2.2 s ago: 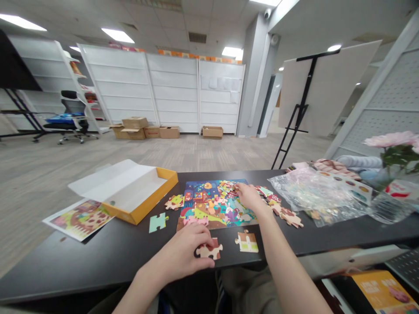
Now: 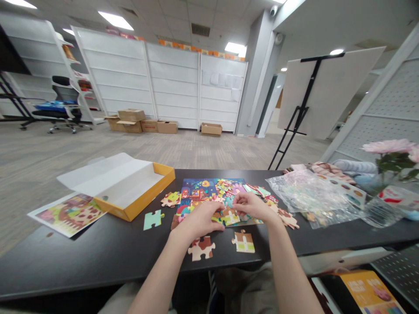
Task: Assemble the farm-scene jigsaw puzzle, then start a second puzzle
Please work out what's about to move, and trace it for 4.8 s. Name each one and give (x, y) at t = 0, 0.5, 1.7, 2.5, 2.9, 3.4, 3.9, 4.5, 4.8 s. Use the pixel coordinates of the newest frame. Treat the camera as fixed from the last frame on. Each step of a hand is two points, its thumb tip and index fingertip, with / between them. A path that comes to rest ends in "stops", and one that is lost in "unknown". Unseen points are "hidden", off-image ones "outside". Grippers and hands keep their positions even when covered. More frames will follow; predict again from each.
brown and green fence puzzle piece: (244, 242) (244, 242) (244, 241) (244, 241) (240, 214) (238, 215) (239, 212) (242, 217) (245, 217)
left hand: (224, 228)/(226, 211) (228, 229)/(226, 219) (225, 225)/(221, 224) (223, 225)/(220, 224) (233, 227)/(235, 213) (235, 224)/(237, 211) (231, 218)/(228, 208) (241, 229)/(237, 215) (238, 227)/(238, 216)
right hand: (230, 208)/(235, 207) (231, 211)/(234, 210) (249, 250)/(244, 231) (250, 247)/(245, 234) (243, 210)/(243, 205) (241, 206)/(241, 202) (244, 201)/(244, 199) (241, 215)/(242, 208) (245, 214)/(246, 208)

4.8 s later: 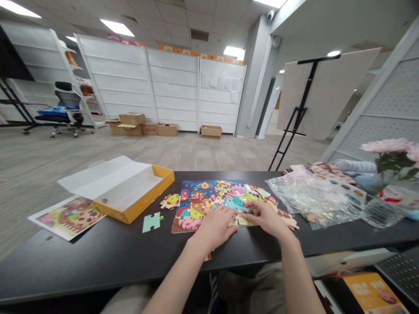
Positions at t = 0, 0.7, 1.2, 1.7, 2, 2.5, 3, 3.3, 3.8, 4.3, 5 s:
fence corner puzzle piece: hidden hidden hidden hidden (267, 212) (267, 207) (265, 207) (250, 211) (251, 212) (256, 219) (258, 219)
left hand: (237, 228)/(237, 217) (243, 226)/(243, 218) (253, 226)/(249, 219) (254, 226)/(253, 221) (248, 227)/(250, 217) (232, 227)/(232, 213) (232, 226)/(231, 214) (232, 226)/(231, 213) (235, 227)/(235, 222) (237, 227)/(238, 223) (239, 226)/(241, 227)
right hand: (245, 215)/(246, 209) (257, 216)/(256, 211) (275, 205)/(272, 205) (281, 210)/(281, 207) (267, 216)/(257, 202) (265, 213)/(260, 199) (267, 200)/(268, 195) (251, 203)/(253, 198) (245, 210)/(244, 206) (257, 224)/(252, 215) (262, 222)/(257, 213)

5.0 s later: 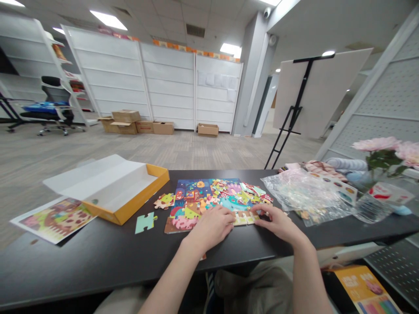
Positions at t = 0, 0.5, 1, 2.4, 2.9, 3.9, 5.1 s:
left hand: (234, 225)/(236, 226) (233, 226)/(234, 224) (233, 226)/(239, 222) (173, 229)/(172, 220) (171, 230)/(178, 222) (180, 179)/(181, 171) (187, 185)/(189, 180)
right hand: (257, 221)/(252, 212) (255, 220)/(252, 214) (255, 219)/(252, 215) (256, 220)/(253, 215) (256, 220)/(253, 216) (241, 199)/(245, 194) (242, 195)/(246, 192)

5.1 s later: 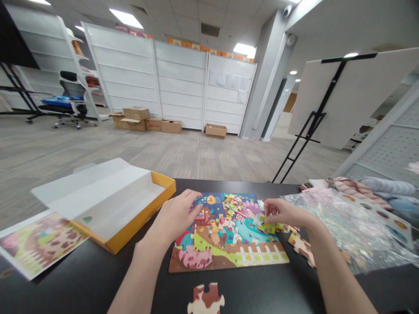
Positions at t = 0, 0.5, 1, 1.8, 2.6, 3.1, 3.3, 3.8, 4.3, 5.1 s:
lime green puzzle piece: (270, 226) (288, 220) hidden hidden hidden hidden hidden hidden hidden hidden
pale blue sky puzzle piece: hidden hidden (263, 213) (266, 194) (259, 200) (254, 199) (251, 198) stops
left hand: (199, 204)/(201, 197) (200, 206)/(202, 201) (203, 211)/(204, 208) (203, 210)/(203, 207) (203, 211)/(204, 207) (201, 209)/(201, 207) (201, 210)/(201, 208) (200, 209)/(200, 207) (186, 198)/(187, 197) (158, 189)/(162, 191)
right hand: (265, 221)/(268, 215) (286, 213)/(284, 214) (265, 233)/(266, 222) (265, 199)/(266, 200) (258, 199)/(259, 200) (253, 204)/(254, 198) (251, 203)/(251, 199) (252, 201)/(253, 195) stops

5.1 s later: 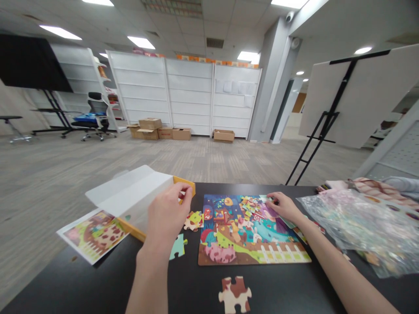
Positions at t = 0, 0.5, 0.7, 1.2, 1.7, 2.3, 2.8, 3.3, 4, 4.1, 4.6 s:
green and cream puzzle piece: (194, 220) (199, 216) (199, 217) (190, 203) (195, 233) (199, 251) stops
red barn puzzle piece: hidden hidden hidden (198, 220) (198, 220) (200, 218) (196, 216) (193, 234) (198, 243) stops
left hand: (187, 190)/(189, 192) (200, 216)/(202, 207) (198, 222)/(200, 210) (191, 208)/(189, 199) (187, 242)/(196, 217) (193, 225)/(198, 209) (191, 216)/(197, 208) (182, 224)/(189, 225) (198, 215)/(195, 215) (196, 216)/(193, 215) (192, 222)/(194, 209)

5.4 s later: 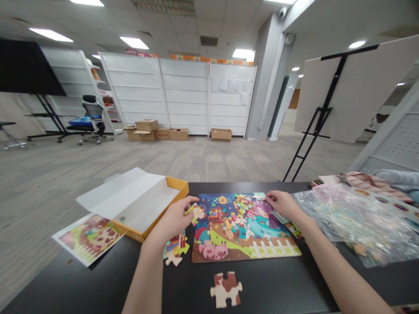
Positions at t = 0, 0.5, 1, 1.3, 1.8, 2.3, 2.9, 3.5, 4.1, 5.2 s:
yellow-green sheep puzzle piece: (196, 213) (199, 217) (202, 217) (202, 218) (202, 228) (202, 227) (203, 231) stops
left hand: (193, 212)/(198, 202) (196, 214)/(196, 213) (195, 213)/(199, 213) (197, 214)/(200, 213) (198, 224)/(201, 221) (196, 225)/(198, 220) (196, 231)/(198, 226) (203, 234)/(205, 231) (202, 216)/(202, 219) (203, 217)/(202, 218)
right hand: (267, 198)/(266, 200) (267, 197)/(266, 199) (265, 196)/(264, 195) (263, 196)/(262, 196) (263, 198)/(262, 198) (263, 199)/(262, 200) (262, 199)/(262, 201) (276, 191)/(275, 193) (284, 217)/(279, 205) (276, 202)/(279, 203)

